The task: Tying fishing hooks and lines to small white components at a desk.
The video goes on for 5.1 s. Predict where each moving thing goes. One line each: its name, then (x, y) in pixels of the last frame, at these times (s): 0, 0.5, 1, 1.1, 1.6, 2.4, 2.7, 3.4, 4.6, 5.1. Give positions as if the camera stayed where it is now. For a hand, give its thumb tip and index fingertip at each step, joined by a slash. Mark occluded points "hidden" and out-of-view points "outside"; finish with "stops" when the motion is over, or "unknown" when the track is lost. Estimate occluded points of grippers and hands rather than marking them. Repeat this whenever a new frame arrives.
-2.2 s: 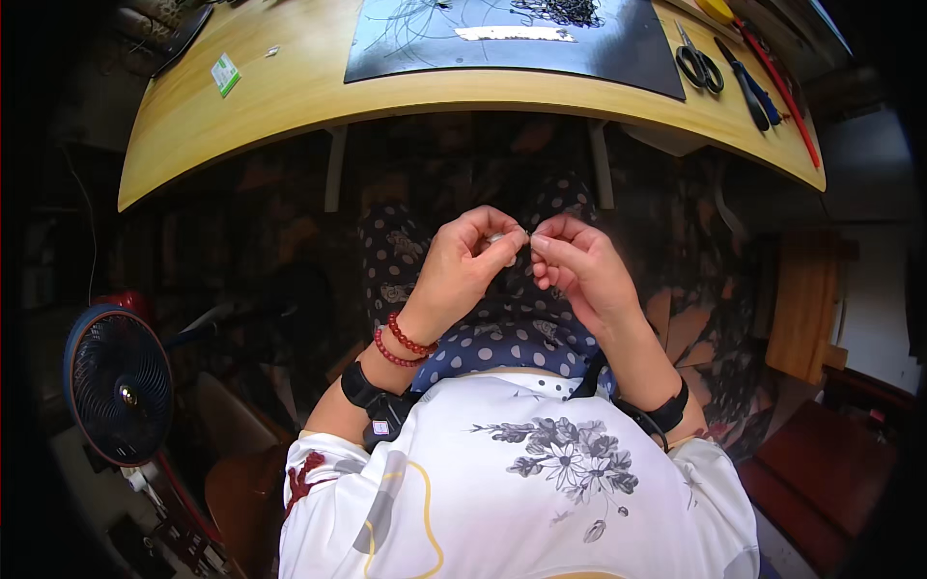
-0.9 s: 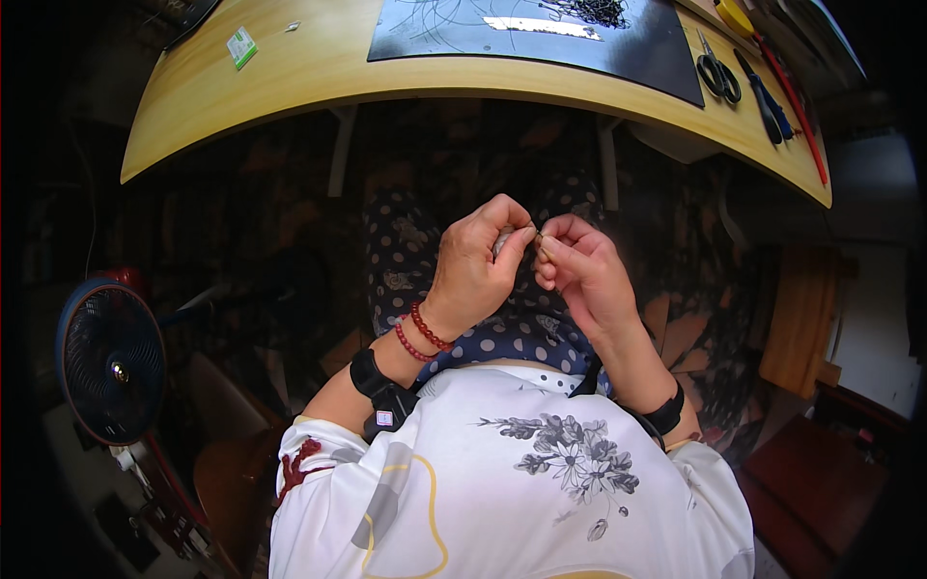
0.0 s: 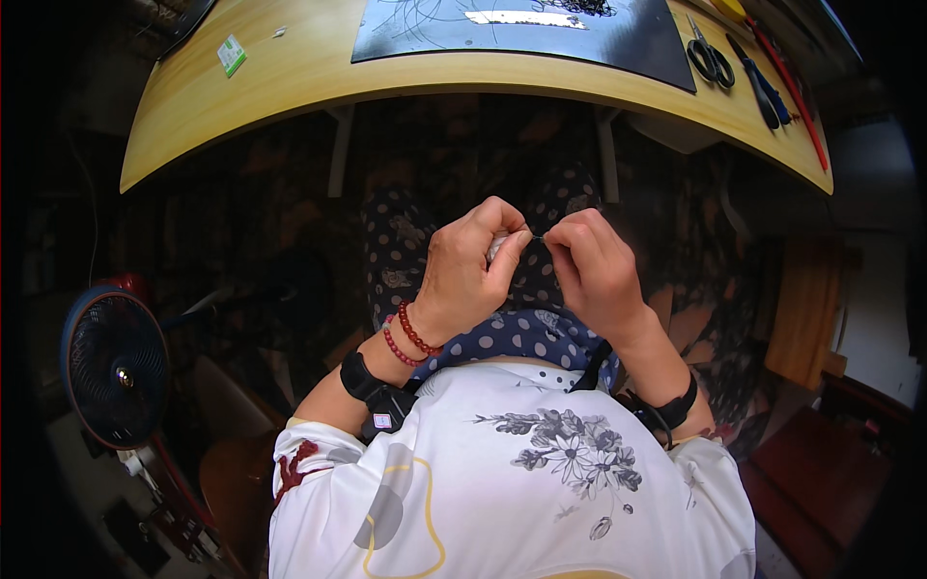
small white line spool: (497, 246) (492, 246) (497, 254) (500, 256) (506, 261) (505, 250) (507, 271) (508, 267) (520, 252) (520, 254)
left hand: (519, 233)/(514, 232) (519, 236)/(510, 233) (530, 245)/(526, 244) (529, 248)/(526, 250) (528, 253)/(526, 250) (525, 251)/(527, 253) (525, 248)/(532, 256) (514, 244)/(526, 249) (529, 241)/(527, 239) (521, 232)/(523, 235)

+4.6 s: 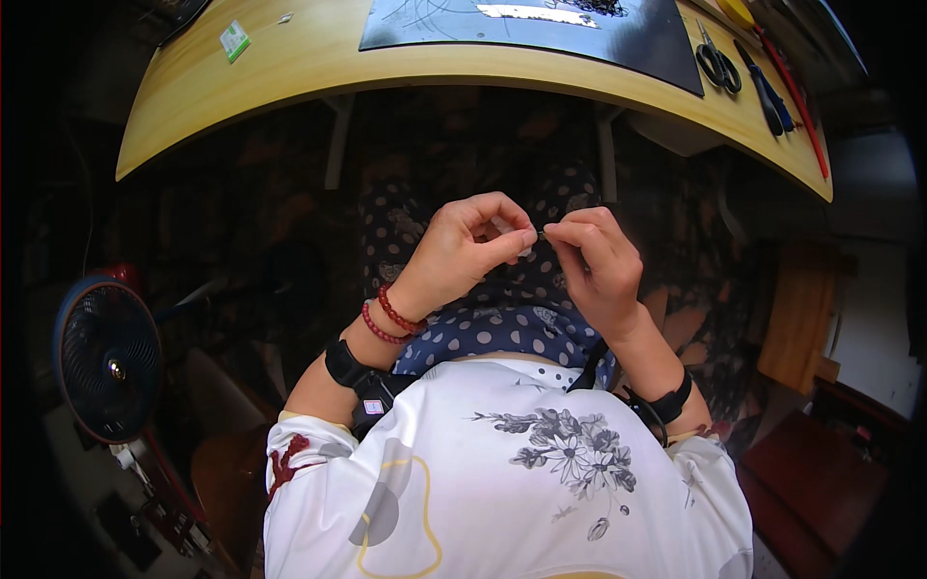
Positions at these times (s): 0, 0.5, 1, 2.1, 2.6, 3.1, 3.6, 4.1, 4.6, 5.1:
blue-handled pliers: (765, 91) (765, 91) (765, 91) (765, 91) (783, 78) (580, 215) (567, 219) (557, 228) (557, 233) (555, 242)
small white line spool: (521, 249) (521, 251) (518, 271) (510, 221) (506, 237) (472, 187) (476, 195) (476, 196) (483, 231) (490, 237)
fishing hook with tied line: (540, 233) (539, 232) (546, 252) (519, 215) (517, 204) (518, 204) (520, 210) (524, 212) (528, 214) (532, 216)
left hand: (531, 238)/(528, 235) (523, 229)/(525, 232) (524, 241)/(527, 251) (505, 231)/(505, 228) (503, 215)/(500, 217) (499, 222)/(500, 216) (497, 229)/(504, 223) (498, 232)/(503, 225) (508, 228)/(506, 224) (517, 227)/(513, 233)
right hand: (556, 237)/(558, 230) (547, 240)/(554, 236) (547, 237)/(549, 234) (739, 116)/(756, 116) (766, 61)/(785, 89) (582, 242)/(584, 224) (575, 245)/(572, 227) (552, 255)/(573, 247) (546, 255)/(577, 256) (541, 262)/(557, 264)

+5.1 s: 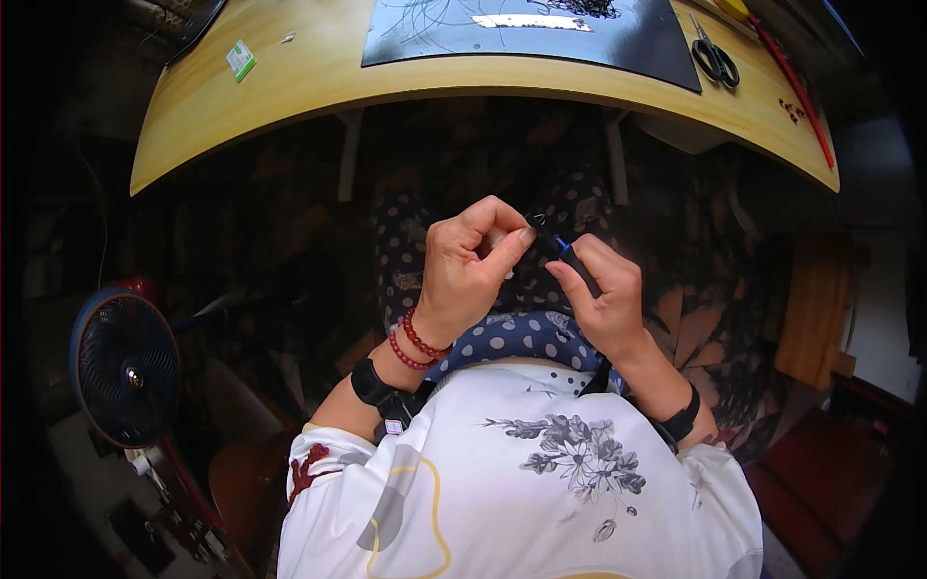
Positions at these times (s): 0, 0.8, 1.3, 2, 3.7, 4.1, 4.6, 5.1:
blue-handled pliers: (562, 246) (595, 213) (585, 234) (570, 238) (768, 83) stops
black-handled scissors: (711, 55) (711, 55) (711, 55) (711, 55) (559, 240) (555, 240) (553, 243) (732, 67)
small white line spool: (498, 243) (498, 234) (499, 199) (525, 234) (446, 185) (449, 189) (452, 191) (507, 220)
fishing hook with tied line: (539, 221) (573, 191) hidden hidden (512, 192) (512, 194) (509, 197) (520, 185)
left hand: (524, 233)/(521, 239) (525, 222)/(522, 226) (502, 220)/(494, 189) (524, 223)/(526, 216) (494, 207)/(490, 199) (496, 212)/(493, 205) (495, 217)/(493, 208) (503, 192)/(509, 199)
right hand: (550, 267)/(566, 268) (586, 226)/(582, 254) (566, 246)/(586, 259) (556, 256)/(574, 260) (567, 267)/(570, 235) (561, 261)/(562, 228) (560, 262)/(560, 233) (730, 64)/(735, 55)

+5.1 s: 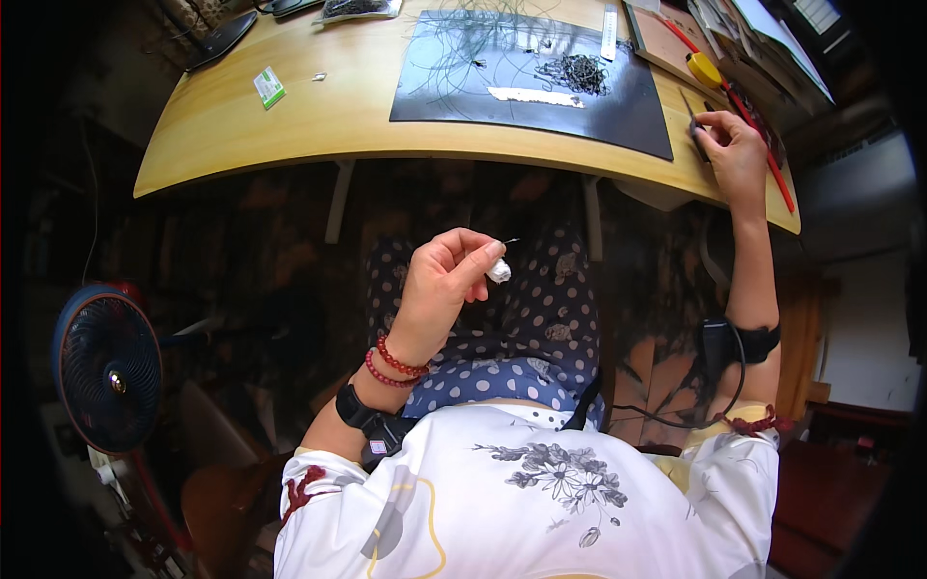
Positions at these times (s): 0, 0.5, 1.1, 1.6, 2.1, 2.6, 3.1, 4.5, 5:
black-handled scissors: (698, 130) (693, 125) (693, 125) (693, 125) (693, 125) (693, 125) (693, 125) (595, 200) (596, 200)
small white line spool: (498, 271) (514, 257) (462, 216) (460, 118) (490, 143) (499, 153) (502, 166) hidden hidden
fishing hook with tied line: (511, 240) (524, 226) hidden hidden hidden hidden hidden hidden hidden
left hand: (496, 246)/(500, 253) (514, 230)/(517, 239) (464, 187)/(463, 188) (502, 143)/(497, 121) (514, 164)/(514, 146) (524, 180)/(524, 165) (531, 194)/(532, 186) (536, 251)/(530, 248) (534, 247)/(530, 246)
right hand: (697, 128)/(702, 119) (543, 228)/(545, 216) (577, 22)/(567, 9) outside outside outside (699, 72)/(699, 66) (583, 207)/(587, 201) (581, 204)/(587, 199)

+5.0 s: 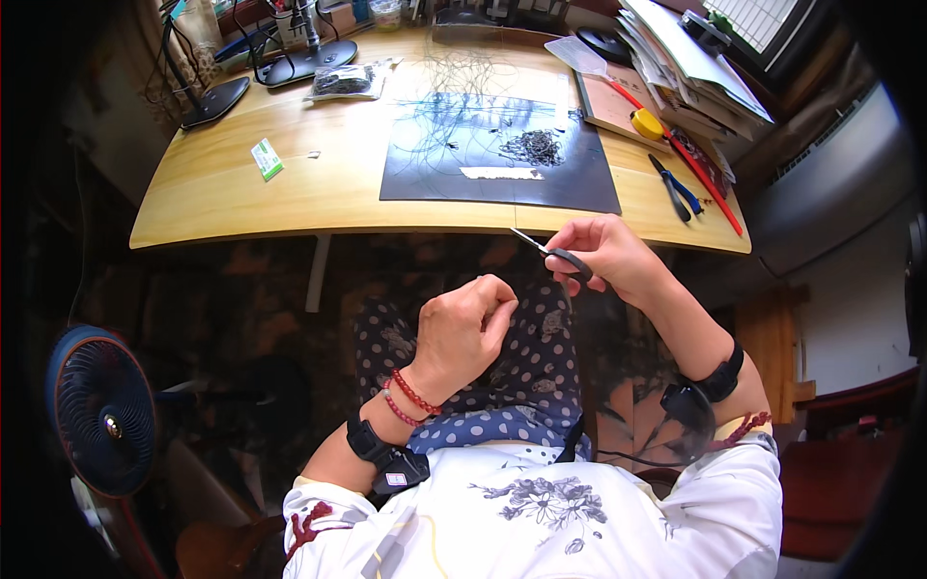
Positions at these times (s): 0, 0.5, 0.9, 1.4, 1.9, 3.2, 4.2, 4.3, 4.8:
black-handled scissors: (559, 256) (626, 179) stops
left hand: (510, 302)/(506, 300) (526, 313)/(524, 311) (586, 240)/(592, 239) (627, 250)/(624, 245) (544, 253)/(530, 257) (505, 266)/(494, 263) (503, 262)/(488, 253) (504, 262)/(491, 249) (509, 259)/(495, 248)
right hand: (546, 261)/(551, 257) (625, 183)/(635, 171) (647, 174)/(650, 154) (849, 182)/(850, 179) unknown

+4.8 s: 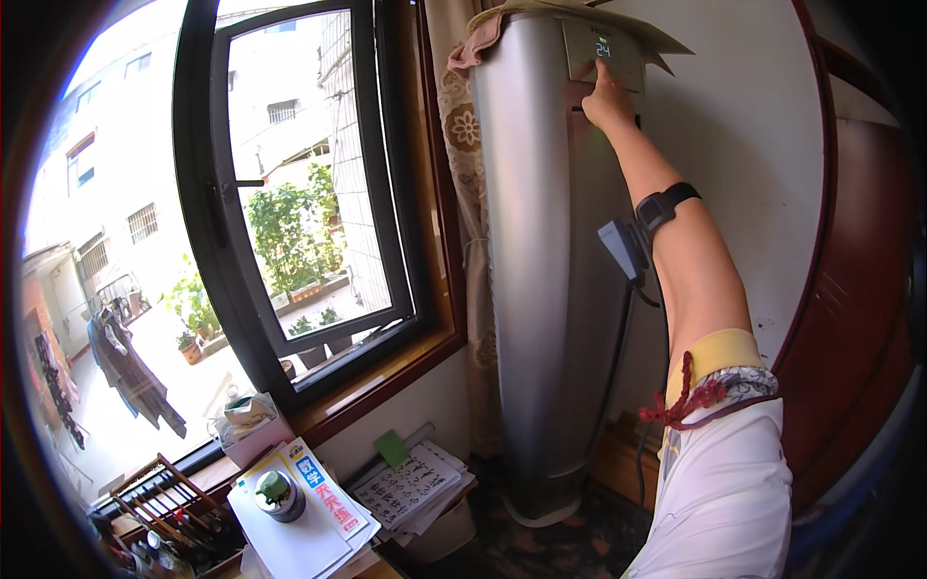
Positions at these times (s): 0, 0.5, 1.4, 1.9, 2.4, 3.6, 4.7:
right hand: (595, 97)/(600, 59) (539, 168)/(537, 137) outside outside unknown

